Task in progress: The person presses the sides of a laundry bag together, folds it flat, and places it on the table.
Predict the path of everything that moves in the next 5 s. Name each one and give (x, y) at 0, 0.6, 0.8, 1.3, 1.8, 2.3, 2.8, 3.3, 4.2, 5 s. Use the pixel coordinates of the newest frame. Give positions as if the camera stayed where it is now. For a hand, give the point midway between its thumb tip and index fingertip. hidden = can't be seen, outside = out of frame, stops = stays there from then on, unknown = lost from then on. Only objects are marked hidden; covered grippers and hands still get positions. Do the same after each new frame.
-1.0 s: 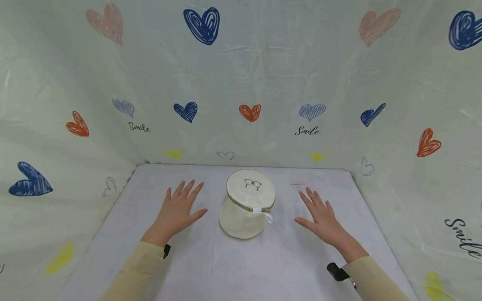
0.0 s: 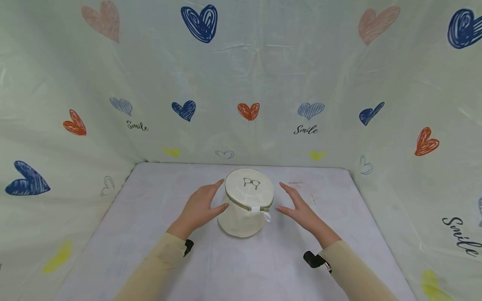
white cylindrical mesh laundry bag: (246, 201) (246, 202) (246, 201) (246, 201) (241, 201) (240, 202) (240, 204) (239, 206) (240, 209) (241, 211)
left hand: (222, 193) (230, 189) (231, 188) (232, 189) (225, 194) (223, 198) (225, 201) (224, 205) (225, 210) (227, 213)
right hand: (276, 196) (269, 194) (267, 193) (262, 193) (252, 195) (248, 198) (249, 202) (248, 206) (249, 210) (251, 214)

